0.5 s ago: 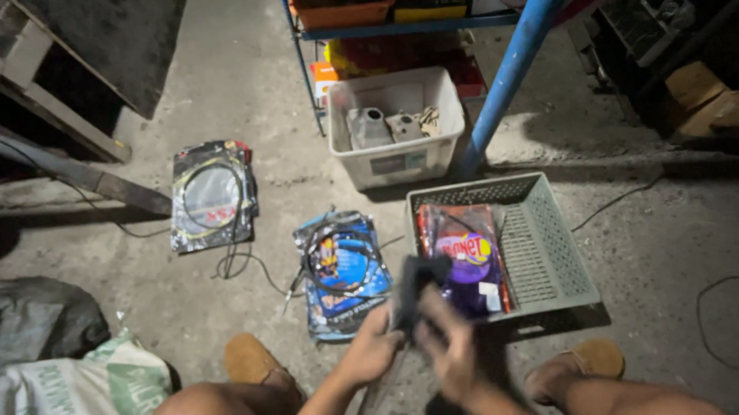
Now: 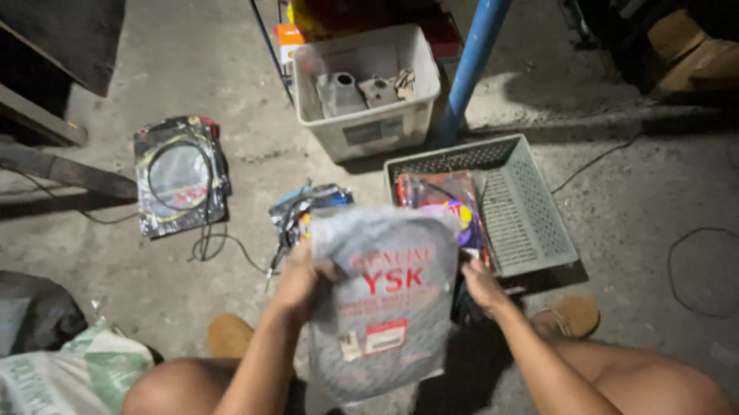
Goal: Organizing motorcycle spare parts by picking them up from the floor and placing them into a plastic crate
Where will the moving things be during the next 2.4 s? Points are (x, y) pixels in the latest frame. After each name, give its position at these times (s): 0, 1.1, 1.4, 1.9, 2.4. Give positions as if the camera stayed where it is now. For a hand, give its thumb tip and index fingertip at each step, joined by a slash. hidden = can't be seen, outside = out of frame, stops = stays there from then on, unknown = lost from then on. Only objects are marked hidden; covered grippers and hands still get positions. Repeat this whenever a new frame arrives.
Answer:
grey YSK plastic parts packet: (381, 302) (434, 235) (437, 236) (438, 237) (435, 243)
dark cloth rag: (466, 304) (503, 309) (494, 306) (494, 299) (477, 300)
left hand: (342, 278)/(343, 248) (401, 268)/(384, 261) (394, 258)/(390, 257) (398, 258)/(395, 252) (413, 272)/(410, 258)
right hand: (460, 259)/(463, 249) (480, 266)/(482, 264) (481, 268)/(491, 268) (484, 264)/(493, 268) (463, 264)/(474, 259)

